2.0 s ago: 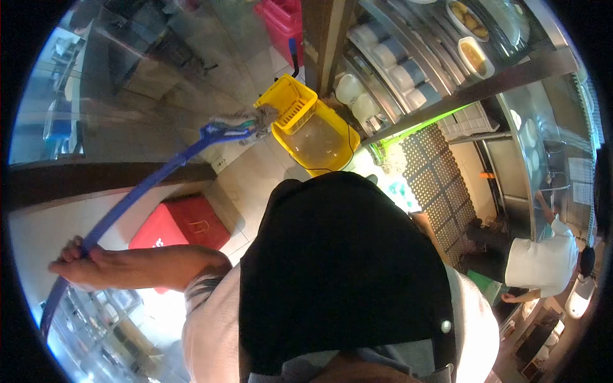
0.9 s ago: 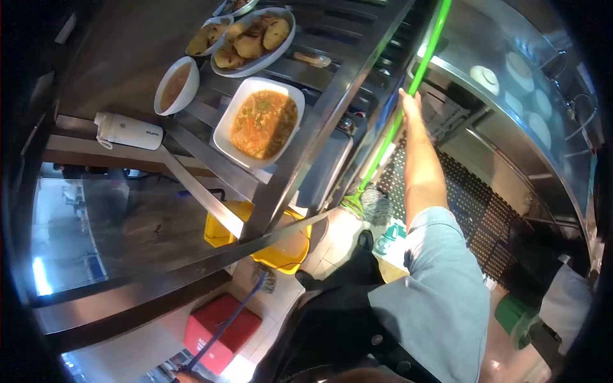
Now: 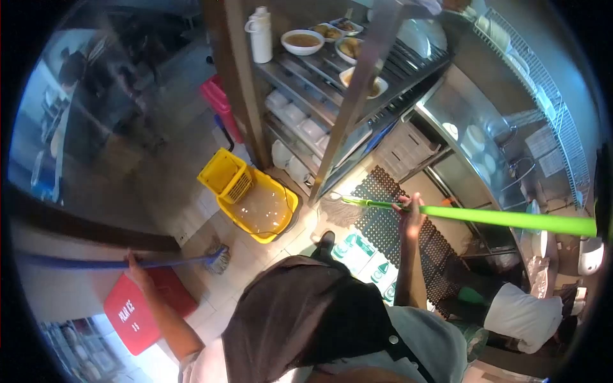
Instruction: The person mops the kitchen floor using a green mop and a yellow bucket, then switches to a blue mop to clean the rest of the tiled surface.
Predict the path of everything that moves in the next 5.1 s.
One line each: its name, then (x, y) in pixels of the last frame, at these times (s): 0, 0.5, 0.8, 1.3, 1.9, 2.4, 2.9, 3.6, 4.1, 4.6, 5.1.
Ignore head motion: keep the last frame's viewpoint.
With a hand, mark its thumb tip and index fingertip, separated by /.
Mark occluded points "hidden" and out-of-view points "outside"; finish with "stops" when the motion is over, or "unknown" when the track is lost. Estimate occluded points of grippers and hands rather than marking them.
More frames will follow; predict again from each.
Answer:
blue-handled mop: (148, 263) (130, 281) (131, 288) (134, 299) (141, 297) (136, 288) (127, 275) (135, 276) (144, 266) (150, 262) (151, 286)
green-handled mop: (417, 209) (328, 312) (254, 284) (138, 184) (161, 116) (146, 119) (142, 133) (206, 69) (205, 83) (212, 85) (206, 91)
left hand: (129, 250)/(134, 258) (118, 267)/(124, 271) (117, 273)/(124, 278) (119, 287)/(126, 292) (124, 294)/(131, 297) (120, 284)/(127, 287) (112, 271)/(117, 272) (120, 273)/(127, 276) (128, 262)/(136, 264) (134, 255)/(141, 261) (139, 278)/(143, 278)
right hand: (418, 194)/(409, 203) (502, 372)/(462, 360) unknown

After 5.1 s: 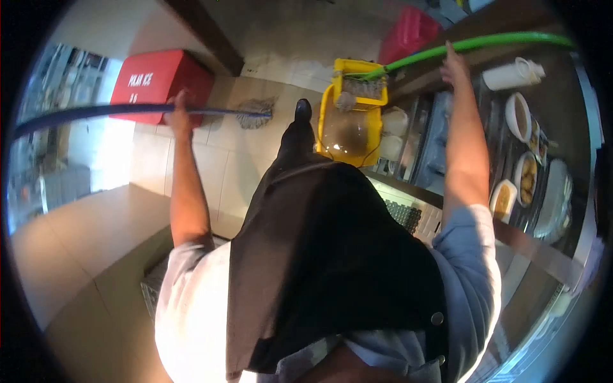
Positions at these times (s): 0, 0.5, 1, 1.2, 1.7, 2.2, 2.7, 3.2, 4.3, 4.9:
blue-handled mop: (187, 109) (282, 91) (150, 105) (130, 90) (220, 131) (184, 202) (212, 159) (180, 268) (150, 154) (103, 217)
green-handled mop: (445, 49) (377, 66) stops
left hand: (184, 92)/(188, 94) (292, 102)/(288, 98) (211, 95)/(212, 91) (192, 76)/(193, 71) (255, 142)/(259, 129) (210, 222)/(216, 220) (239, 148)/(243, 147) (207, 243)/(212, 241) (176, 138)/(179, 137) (130, 210)/(135, 213)
right hand: (444, 44)/(446, 56) (327, 35)/(322, 57) unknown

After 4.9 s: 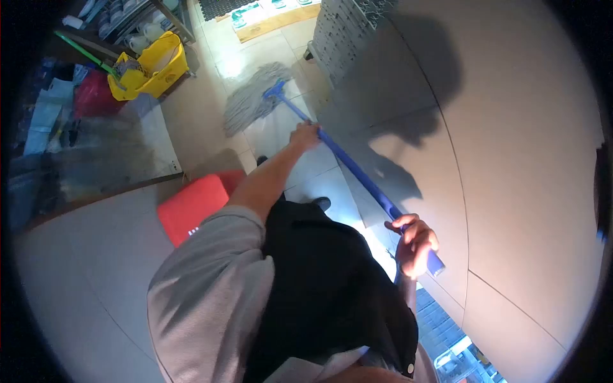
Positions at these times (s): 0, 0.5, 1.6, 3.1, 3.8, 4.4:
blue-handled mop: (321, 135) (374, 263) (303, 215) (352, 302) (396, 347) (336, 343)
left hand: (319, 138)/(318, 128) (369, 270)/(370, 265) (289, 204)/(290, 188) (339, 274)/(338, 264) (400, 348)/(398, 345) (336, 310)/(334, 308)
right hand: (427, 248)/(411, 246) (454, 382)/(437, 379) (344, 288)/(345, 286) (403, 363)/(396, 362) outside outside

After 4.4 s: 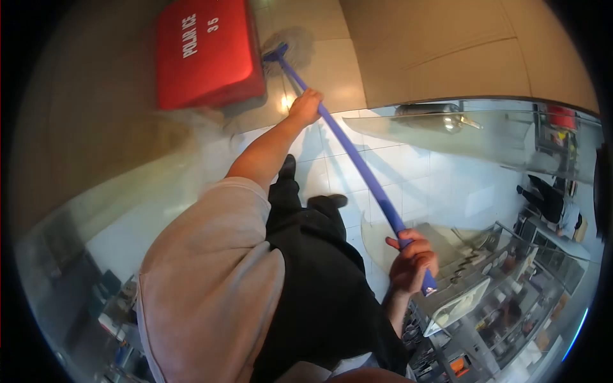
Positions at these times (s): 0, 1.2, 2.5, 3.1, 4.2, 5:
blue-handled mop: (322, 111) (377, 204) (356, 257) (454, 292) (329, 307) (410, 358)
left hand: (326, 111)/(323, 106) (337, 188)/(333, 186) (319, 234)/(316, 228) (438, 267)/(434, 267) (314, 283)/(310, 281) (394, 321)/(397, 320)
right hand: (434, 265)/(414, 262) (494, 253)/(482, 260) (454, 286)/(446, 288) (504, 338)/(498, 333) (408, 328)/(401, 325) outside

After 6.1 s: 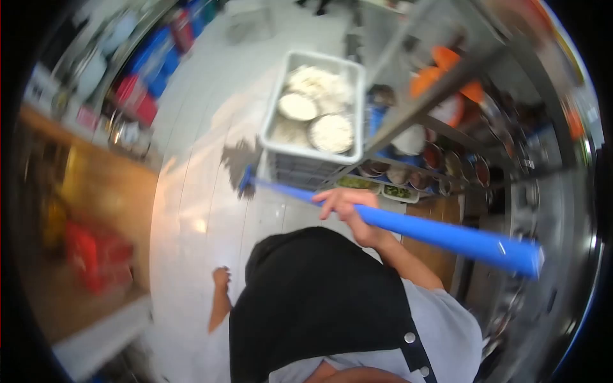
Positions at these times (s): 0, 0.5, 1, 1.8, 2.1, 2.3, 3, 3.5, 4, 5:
blue-handled mop: (321, 199) (384, 204) (468, 256) (505, 338) (509, 339) (508, 341) outside outside outside (435, 346)
left hand: (226, 269)/(229, 270) (421, 249)/(429, 241) (555, 295)/(548, 296) (481, 268)/(484, 265) (473, 258)/(473, 255) (491, 271)/(490, 268) (462, 270)/(464, 266) (459, 342)/(459, 338) outside (440, 323)/(435, 323)
right hand: (334, 204)/(328, 214) (379, 190)/(368, 203) (493, 253)/(480, 260) (512, 367)/(505, 361) (523, 362)/(515, 360) (526, 359)/(517, 360) outside unknown

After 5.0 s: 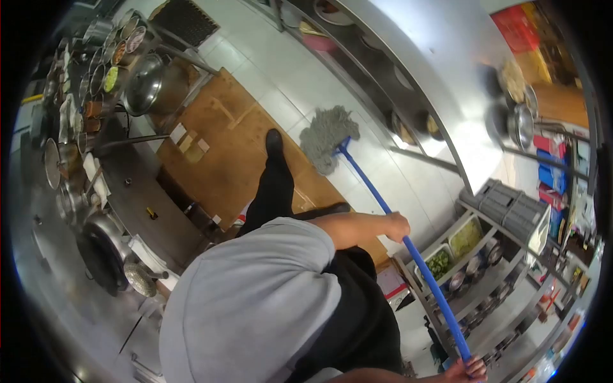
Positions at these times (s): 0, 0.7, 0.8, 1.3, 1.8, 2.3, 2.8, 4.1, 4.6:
blue-handled mop: (395, 220) (261, 78) (284, 94) (393, 226) (310, 71) (308, 81) (409, 260) outside outside
left hand: (399, 243)/(398, 236) (261, 86)/(263, 75) (284, 101)/(287, 89) (388, 244)/(389, 239) (308, 86)/(309, 82) (293, 83)/(297, 76) (395, 269)/(396, 264) outside (221, 4)/outside
right hand: (489, 377)/(478, 373) (357, 153)/(343, 153) (400, 198)/(382, 197) outside (434, 189)/(415, 187) (386, 180)/(370, 173) outside outside (221, 1)/(226, 1)

